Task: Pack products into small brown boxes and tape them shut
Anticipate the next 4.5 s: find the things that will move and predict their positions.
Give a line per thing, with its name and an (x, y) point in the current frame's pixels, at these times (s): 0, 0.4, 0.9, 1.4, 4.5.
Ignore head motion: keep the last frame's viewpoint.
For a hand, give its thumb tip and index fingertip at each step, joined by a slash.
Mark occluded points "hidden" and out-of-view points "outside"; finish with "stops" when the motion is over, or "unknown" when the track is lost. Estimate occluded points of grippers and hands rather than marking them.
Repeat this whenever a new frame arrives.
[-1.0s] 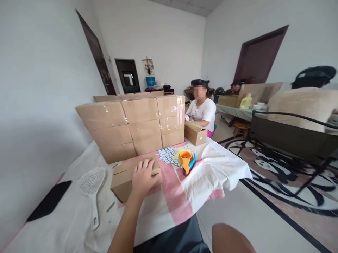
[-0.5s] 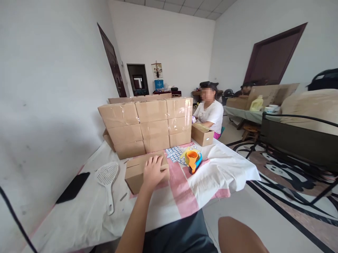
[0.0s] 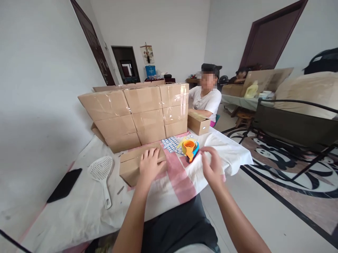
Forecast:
orange and blue tape dispenser with yellow roll: (190, 150) (190, 149) (196, 166) (183, 179) (200, 165)
left hand: (162, 160)/(159, 149) (162, 160)/(159, 149) (163, 160)/(160, 149) (187, 170)/(181, 153) (189, 196)/(189, 203)

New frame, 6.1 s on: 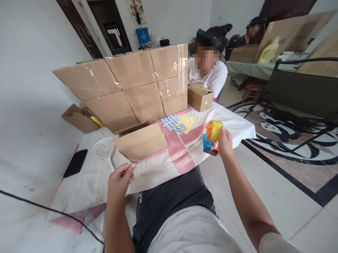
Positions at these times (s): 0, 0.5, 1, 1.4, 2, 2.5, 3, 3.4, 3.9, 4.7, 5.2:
orange and blue tape dispenser with yellow roll: (212, 137) (200, 125) stops
strip of clear tape: (145, 162) (137, 158) (147, 161) (151, 165) (141, 182) (142, 179) (139, 182) (152, 173) (150, 171) (160, 164) (159, 161)
left hand: (134, 166)/(133, 171) (136, 159)/(138, 162) (146, 164)/(148, 167) (151, 174)/(152, 168) (142, 185)/(143, 180) (144, 184)/(146, 179) (143, 185)/(141, 177) (125, 188)/(123, 182) (146, 164)/(145, 158) (152, 155)/(154, 164) (154, 156)/(153, 163)
right hand: (222, 126)/(216, 132) (198, 125)/(203, 122) (149, 168)/(145, 158) (152, 154)/(152, 159) (138, 178)/(141, 180) (145, 174)/(146, 173) (147, 182)/(148, 185) (155, 172)/(157, 175) (151, 177)/(159, 174) (165, 168)/(166, 171) (162, 166)/(167, 166)

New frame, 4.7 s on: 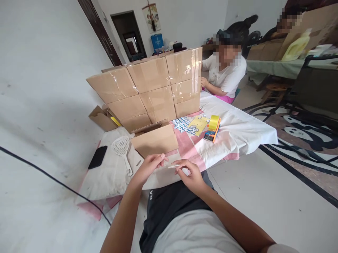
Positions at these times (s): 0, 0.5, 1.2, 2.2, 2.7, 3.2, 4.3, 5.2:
strip of clear tape: (172, 163) (171, 160) (165, 160) (154, 130) (155, 132) (155, 134) (151, 136) (153, 136)
left hand: (165, 155)/(167, 163) (167, 156)/(166, 162) (158, 149)/(157, 154) (151, 123)/(152, 126) (151, 125)/(152, 128) (151, 126)/(152, 127) (149, 140)/(149, 133) (149, 139)/(149, 133)
right hand: (177, 168)/(178, 170) (174, 165)/(179, 166) (170, 173)/(173, 159) (158, 138)/(161, 130) (158, 138)/(159, 130) (161, 138)/(157, 133) (168, 143)/(163, 133) (190, 130)/(188, 130)

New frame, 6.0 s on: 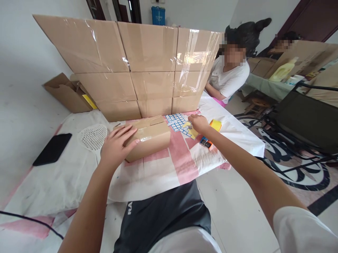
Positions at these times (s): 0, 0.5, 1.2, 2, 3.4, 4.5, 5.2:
right hand: (192, 124)/(189, 121) (192, 135)/(186, 130) (192, 134)/(189, 135) (193, 130)/(190, 127) (191, 134)/(190, 136) (188, 133)/(188, 135) (188, 135)/(186, 134)

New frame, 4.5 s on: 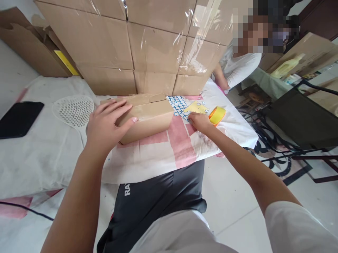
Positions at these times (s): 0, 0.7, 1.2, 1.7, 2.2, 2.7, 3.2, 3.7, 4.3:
right hand: (189, 119)/(189, 121) (190, 121)/(187, 120) (191, 122)/(189, 122) (191, 122)/(190, 122) (192, 122)/(191, 123) (192, 122)/(191, 122) (193, 114)/(189, 110) (193, 113)/(190, 112) (187, 115)/(191, 109)

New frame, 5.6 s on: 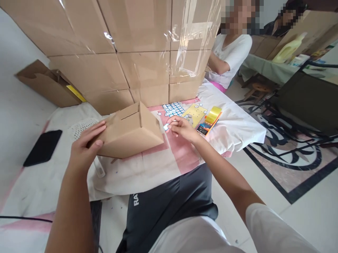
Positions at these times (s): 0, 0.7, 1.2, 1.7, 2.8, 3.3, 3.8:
small brown cardboard box: (129, 131) (126, 132) (127, 131) (126, 133) (254, 148) (219, 111) (190, 81)
small white and blue label sticker: (166, 127) (150, 122) (149, 122) (151, 125) hidden hidden hidden
white plastic slotted scoop: (84, 135) (84, 135) (84, 135) (84, 135) (84, 135) (84, 135) (50, 136)
left hand: (104, 138)/(106, 127) (96, 139)/(101, 128) (97, 139)/(101, 128) (98, 139)/(103, 129) (127, 155)/(131, 156) (135, 161)/(138, 165) (61, 165)/(63, 157)
right hand: (167, 127)/(169, 124) (148, 121)/(152, 122) (147, 122)/(152, 115) (149, 130)/(145, 119) (255, 171)/(258, 154) unknown

